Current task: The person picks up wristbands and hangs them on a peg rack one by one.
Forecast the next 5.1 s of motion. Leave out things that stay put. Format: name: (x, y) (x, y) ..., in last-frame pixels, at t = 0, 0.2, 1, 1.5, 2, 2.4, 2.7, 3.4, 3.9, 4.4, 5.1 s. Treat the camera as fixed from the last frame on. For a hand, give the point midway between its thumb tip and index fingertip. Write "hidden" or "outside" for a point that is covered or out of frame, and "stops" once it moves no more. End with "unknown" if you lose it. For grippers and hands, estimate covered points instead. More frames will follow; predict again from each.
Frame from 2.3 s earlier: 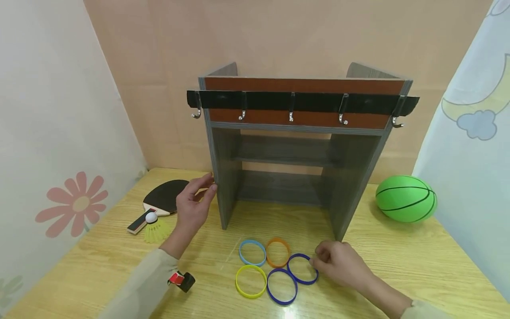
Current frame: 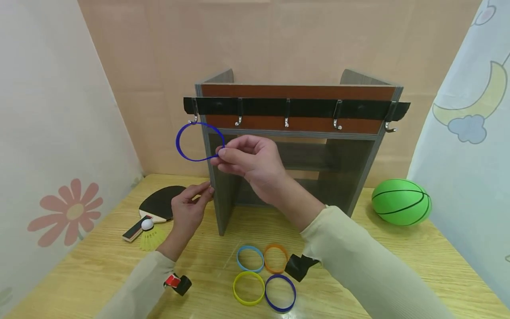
orange wristband: (276, 259) (276, 259) (276, 259) (276, 259) (276, 259) (276, 259) (276, 259) (278, 259) (278, 259) (282, 259) (285, 229)
right hand: (225, 151) (222, 144) (220, 149) (240, 168) (275, 224) (288, 250) (290, 257) (289, 260) (290, 258) (299, 259) (304, 237)

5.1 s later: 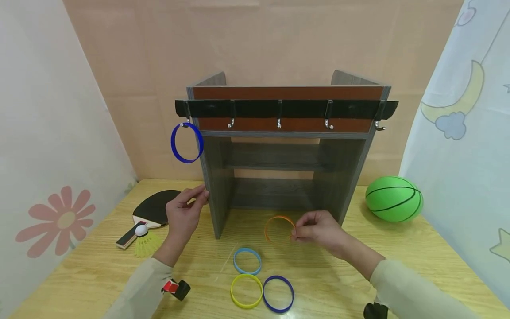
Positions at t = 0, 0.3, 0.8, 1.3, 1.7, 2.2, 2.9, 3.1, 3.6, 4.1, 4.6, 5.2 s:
orange wristband: (280, 229) (276, 218) (266, 190) (252, 159) (238, 136) (235, 136) (236, 143) (230, 142) stops
right hand: (300, 236) (296, 223) (290, 197) (277, 167) (262, 147) (257, 146) (259, 153) (263, 158) (277, 188) (291, 230) (293, 264) (288, 285)

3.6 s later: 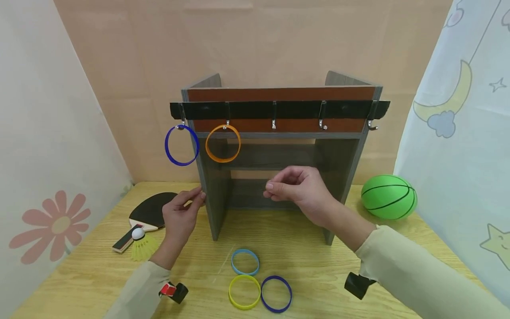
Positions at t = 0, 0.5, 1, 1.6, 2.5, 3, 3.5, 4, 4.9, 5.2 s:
dark blue wristband: (276, 293) (276, 293) (276, 293) (276, 293) (279, 293) (286, 290) (289, 262) (289, 228) (287, 158) (281, 146)
right hand: (273, 188) (287, 230) (290, 264) (286, 284) (288, 285) (303, 284) (312, 265) (316, 237) (311, 177) (304, 164)

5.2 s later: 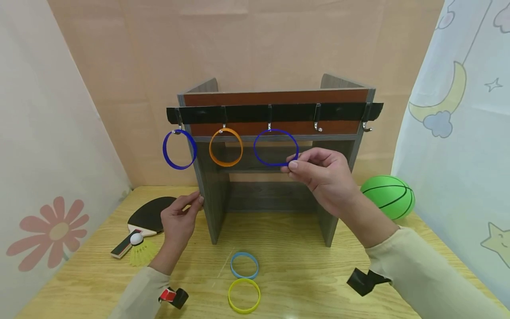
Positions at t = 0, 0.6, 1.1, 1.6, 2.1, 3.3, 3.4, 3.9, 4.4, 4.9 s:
yellow wristband: (244, 296) (244, 296) (244, 296) (244, 296) (244, 296) (244, 296) (244, 296) (245, 296) (249, 295) (265, 297)
right hand: (300, 165) (294, 159) (291, 164) (290, 189) (273, 246) (265, 294) (264, 294) (262, 294) (265, 296) (281, 296)

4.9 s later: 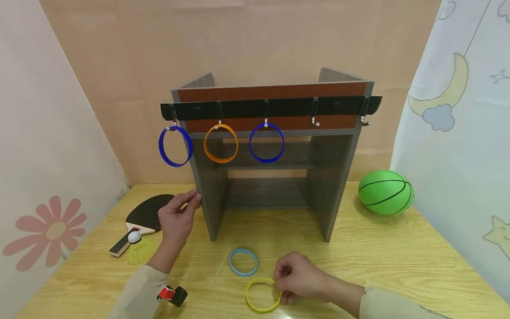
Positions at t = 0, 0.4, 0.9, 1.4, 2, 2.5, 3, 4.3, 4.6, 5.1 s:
yellow wristband: (263, 294) (280, 289) (297, 239) (303, 203) (320, 152) (319, 136) (312, 142) stops
right hand: (280, 292) (301, 288) (323, 250) (331, 217) (342, 174) (336, 157) (328, 161) (272, 234) (265, 249) (258, 258)

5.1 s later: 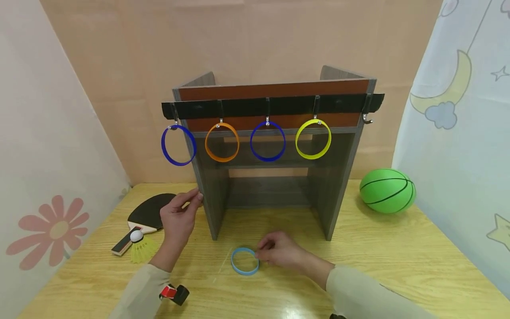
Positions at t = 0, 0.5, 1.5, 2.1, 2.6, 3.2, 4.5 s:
light blue wristband: (245, 261) (246, 261) (246, 262) (262, 269) (282, 255) (325, 189) (362, 139)
right hand: (260, 257) (256, 262) (260, 261) (279, 269) (308, 254) (356, 199) (377, 159)

